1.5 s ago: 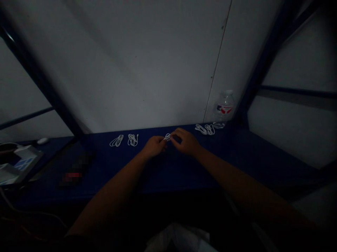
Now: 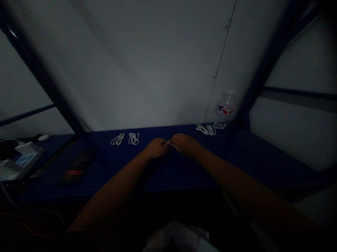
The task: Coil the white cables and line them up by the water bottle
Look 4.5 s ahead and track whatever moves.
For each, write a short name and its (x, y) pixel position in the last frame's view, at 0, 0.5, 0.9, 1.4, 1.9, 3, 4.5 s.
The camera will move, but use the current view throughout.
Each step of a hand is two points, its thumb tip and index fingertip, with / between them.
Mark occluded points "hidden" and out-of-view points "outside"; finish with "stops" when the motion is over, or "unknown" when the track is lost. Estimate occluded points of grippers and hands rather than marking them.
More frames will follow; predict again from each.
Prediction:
white cable: (168, 143) (169, 141) (170, 140) (171, 139) (171, 135) (168, 140) (166, 133)
left hand: (170, 144)/(168, 151) (170, 143)/(171, 147) (171, 143)/(172, 145) (170, 141)/(172, 144) (172, 141)/(173, 135) (165, 132)/(169, 150) (171, 138)/(169, 135)
right hand: (171, 145)/(170, 144) (175, 144)/(171, 144) (173, 143)/(172, 145) (173, 142)/(172, 144) (173, 137)/(173, 138) (171, 140)/(172, 143) (174, 135)/(173, 134)

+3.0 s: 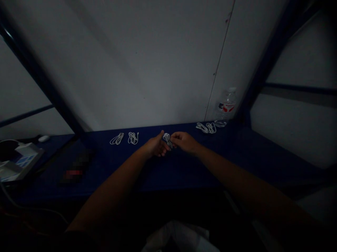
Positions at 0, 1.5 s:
white cable: (167, 139) (165, 132)
left hand: (164, 131)/(168, 149) (170, 137)/(169, 134)
right hand: (170, 139)/(171, 142) (174, 134)/(172, 133)

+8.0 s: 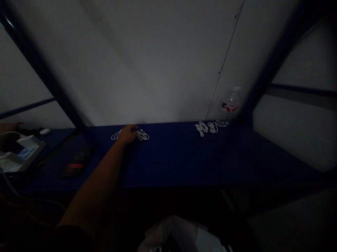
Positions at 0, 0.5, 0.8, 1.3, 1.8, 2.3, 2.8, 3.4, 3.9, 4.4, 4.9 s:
white cable: (141, 135) (151, 137) (161, 138) (160, 137) (164, 138) (165, 138) (163, 142) (163, 144) (164, 142) (163, 144) (159, 147)
left hand: (136, 132)/(139, 128) (146, 142)/(150, 136) (158, 142)/(158, 140) (162, 139)/(161, 138) (162, 143)/(169, 135) (162, 142)/(166, 138) (160, 137)/(162, 135) (163, 127)/(161, 131) (165, 128)/(162, 131) (165, 128)/(164, 131) (164, 128)/(167, 128)

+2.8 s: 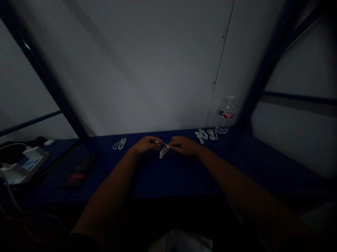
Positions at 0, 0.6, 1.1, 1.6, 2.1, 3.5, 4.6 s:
white cable: (164, 150) (164, 152) (165, 151) (164, 153) (161, 156) (162, 164) (173, 142)
left hand: (161, 146)/(163, 143) (164, 136)/(162, 140) (165, 136)/(163, 140) (165, 137)/(165, 140) (165, 137)/(167, 137) (162, 140)/(162, 139) (103, 130)/(100, 130)
right hand: (172, 149)/(168, 148) (169, 138)/(170, 140) (169, 138)/(171, 140) (169, 138)/(170, 141) (169, 138)/(170, 142) (173, 134)/(171, 138) unknown

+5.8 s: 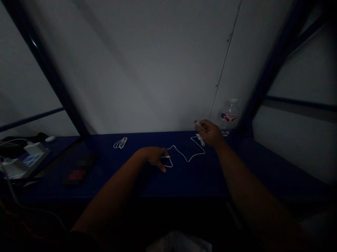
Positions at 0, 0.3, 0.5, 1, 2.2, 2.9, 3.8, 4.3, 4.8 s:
white cable: (182, 154) (181, 159) (181, 159) (176, 148) (170, 151) (170, 124) (163, 141) (163, 146) (162, 143)
left hand: (164, 173)/(166, 157) (168, 172)/(166, 170) (171, 163)/(171, 163) (162, 132)/(163, 135) (155, 129)/(158, 134) unknown
right hand: (198, 127)/(199, 125) (179, 144)/(179, 145) (177, 149)/(180, 149) (179, 141)/(176, 146) (186, 131)/(184, 132) (200, 123)/(193, 124) (191, 136)/(185, 141) (177, 147)/(172, 148) (188, 132)/(186, 133)

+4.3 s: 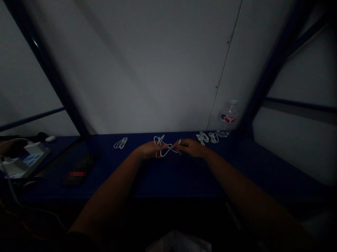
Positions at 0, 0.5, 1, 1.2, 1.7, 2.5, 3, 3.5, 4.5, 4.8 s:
white cable: (163, 146) (163, 143) (161, 139) (161, 139) (160, 137) (170, 155) (170, 153) (180, 139) (170, 146) (169, 148)
left hand: (167, 144)/(168, 148) (168, 145)/(167, 148) (168, 143)/(167, 142) (170, 146)/(169, 142) (167, 136)/(166, 138) (171, 165)/(173, 160) (172, 168)/(170, 165) (167, 136)/(177, 150) (179, 155)/(175, 153) (178, 156)/(174, 154)
right hand: (177, 148)/(173, 148) (188, 133)/(186, 133) (184, 144)/(183, 145) (183, 138)/(178, 138) (169, 159)/(167, 159) (168, 161)/(162, 147) (168, 156)/(169, 152) (176, 141)/(179, 139) (173, 145)/(166, 139) (172, 147)/(167, 139)

